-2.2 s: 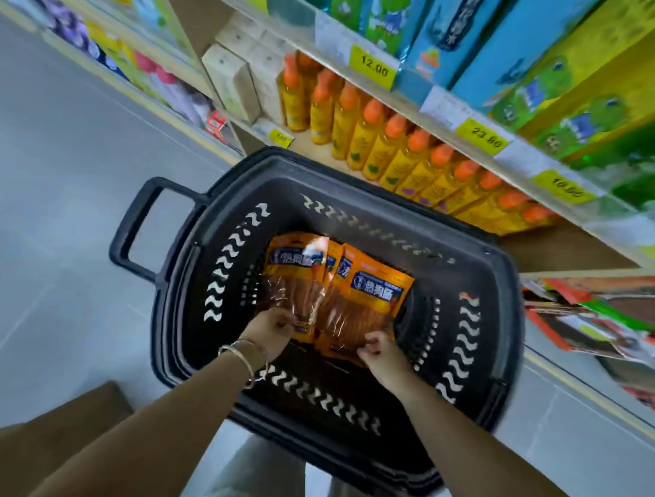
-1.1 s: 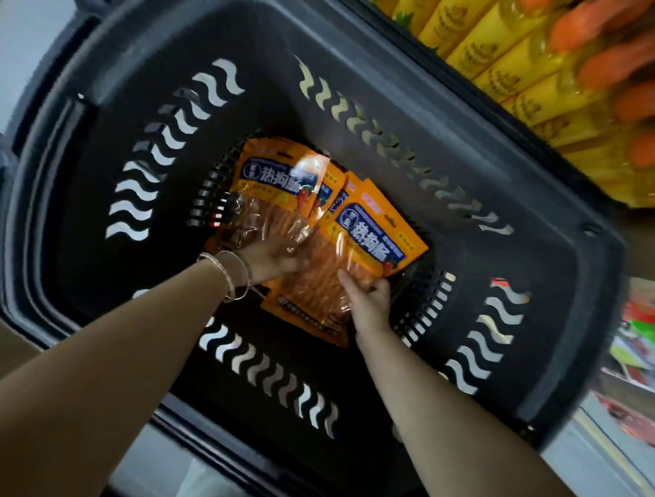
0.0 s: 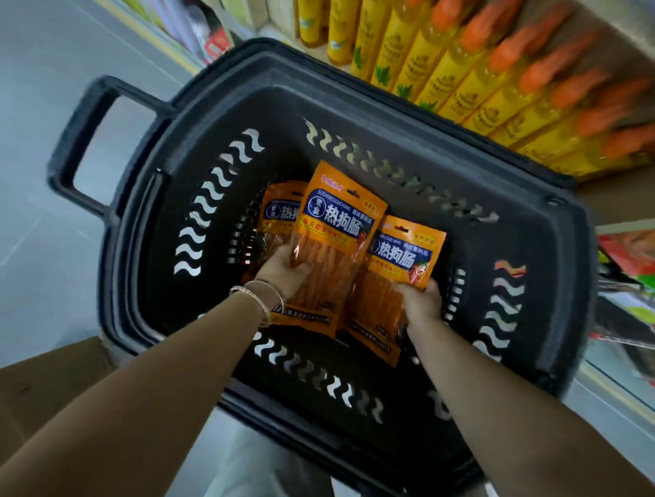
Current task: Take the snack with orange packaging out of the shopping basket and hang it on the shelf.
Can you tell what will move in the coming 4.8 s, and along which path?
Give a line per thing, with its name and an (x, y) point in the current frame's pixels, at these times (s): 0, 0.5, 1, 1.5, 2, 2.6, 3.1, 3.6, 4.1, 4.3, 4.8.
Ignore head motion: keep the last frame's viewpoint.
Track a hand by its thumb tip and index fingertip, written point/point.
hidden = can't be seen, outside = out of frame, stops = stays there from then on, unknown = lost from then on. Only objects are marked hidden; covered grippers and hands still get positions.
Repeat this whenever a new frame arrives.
orange snack packet: (325, 249) (374, 226) hidden hidden hidden hidden hidden hidden hidden hidden hidden
orange snack packet: (394, 289) (509, 274) hidden hidden hidden hidden hidden hidden hidden hidden hidden
left hand: (310, 261)/(309, 248) (367, 212)/(360, 215) unknown
right hand: (392, 281)/(405, 276) (519, 277)/(512, 273) unknown

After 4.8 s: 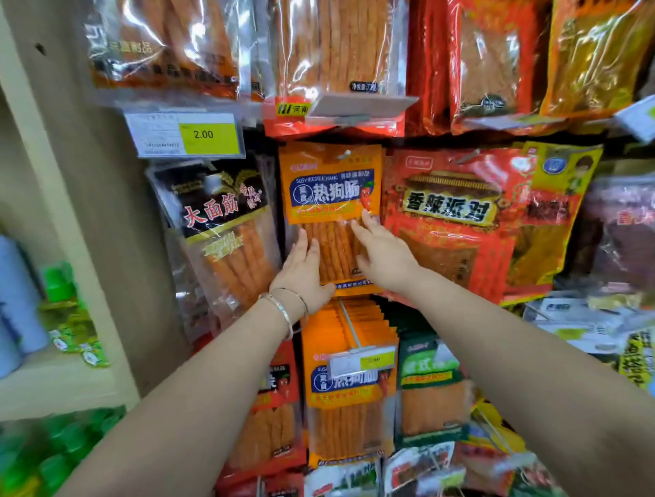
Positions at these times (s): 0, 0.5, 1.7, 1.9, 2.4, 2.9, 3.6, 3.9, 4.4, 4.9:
orange snack packet: (333, 217) (332, 259) stops
left hand: (333, 282)/(312, 236) outside outside outside outside outside outside outside outside (189, 458)/(202, 467)
right hand: (358, 255)/(352, 217) (374, 448)/(365, 424) outside outside outside outside outside outside outside (463, 422)/(442, 438)

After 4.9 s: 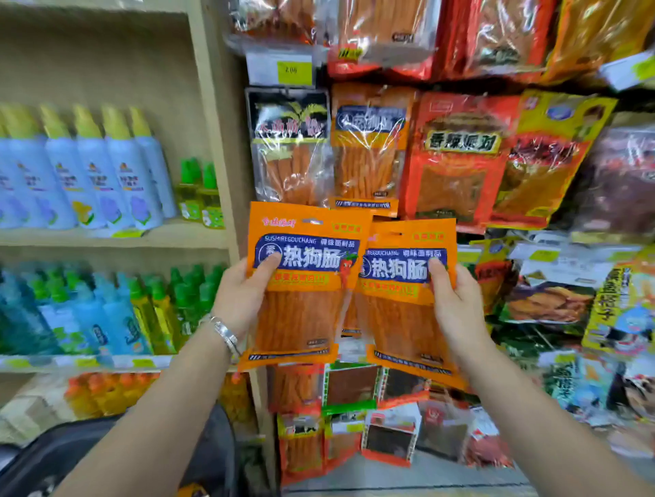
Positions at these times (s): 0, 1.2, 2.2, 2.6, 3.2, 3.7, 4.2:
orange snack packet: (302, 285) (348, 179) (385, 159) (379, 158) (369, 151) (370, 155) hidden
orange snack packet: (409, 299) (407, 150) hidden hidden hidden hidden hidden
left hand: (279, 253)/(285, 259) (323, 143)/(327, 147) (374, 105)/(358, 49) (364, 181)/(359, 138) (354, 216)/(348, 175) (364, 234)/(364, 210) outside
right hand: (429, 258)/(415, 266) (414, 125)/(424, 124) (416, 88)/(414, 105) (411, 137)/(432, 117) (382, 195)/(388, 159) (381, 202)/(381, 185) (322, 438)/(316, 427)

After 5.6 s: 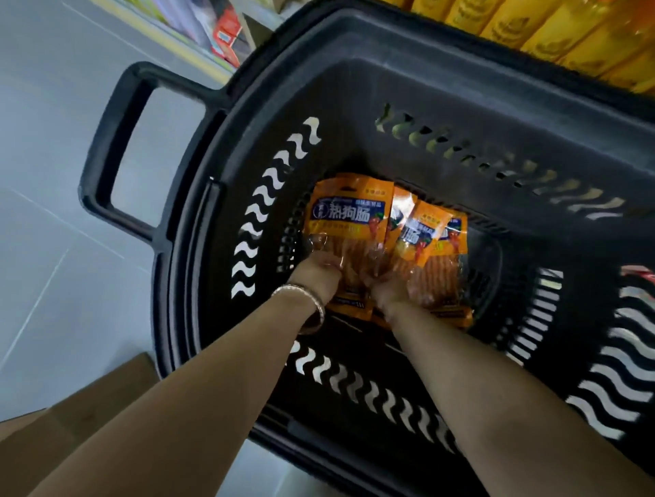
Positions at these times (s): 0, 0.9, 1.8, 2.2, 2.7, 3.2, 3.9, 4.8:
orange snack packet: (346, 241) (316, 251) (440, 326) hidden hidden hidden hidden hidden
orange snack packet: hidden (368, 242) (534, 305) outside hidden hidden hidden hidden
left hand: (334, 272)/(345, 267) (299, 267)/(289, 256) (378, 278)/(382, 263) unknown
right hand: (358, 273)/(365, 282) (393, 254)/(393, 251) (533, 330)/(514, 322) outside unknown

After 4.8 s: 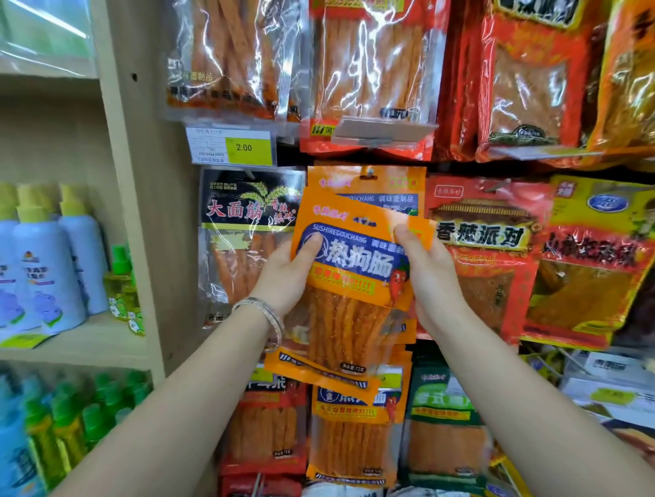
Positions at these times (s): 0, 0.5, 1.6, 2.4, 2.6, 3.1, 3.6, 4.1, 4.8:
orange snack packet: (348, 292) (366, 259) (359, 250) (362, 240) (360, 243) (345, 277) stops
left hand: (317, 232)/(324, 240) (340, 190)/(334, 128) (343, 237)/(337, 182) (346, 299)/(335, 241) (349, 302)/(337, 254) outside outside outside outside
right hand: (397, 221)/(390, 220) (405, 179)/(399, 189) (401, 187)/(408, 190) (373, 304)/(381, 254) (374, 305)/(379, 255) outside outside outside outside

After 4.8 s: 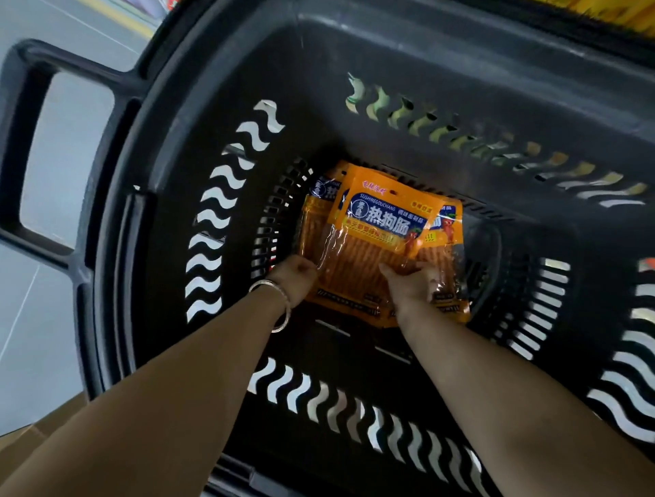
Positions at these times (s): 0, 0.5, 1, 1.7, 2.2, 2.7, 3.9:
orange snack packet: (370, 244) (380, 249) (345, 261) (387, 288) hidden hidden hidden
orange snack packet: (442, 256) (442, 256) (424, 262) (520, 300) hidden hidden hidden
left hand: (312, 269)/(316, 270) (338, 266)/(321, 251) (331, 260)/(329, 261) (370, 235)/(365, 261) unknown
right hand: (381, 262)/(411, 266) (382, 276)/(393, 262) (438, 249)/(459, 244) (557, 297)/(522, 294) unknown

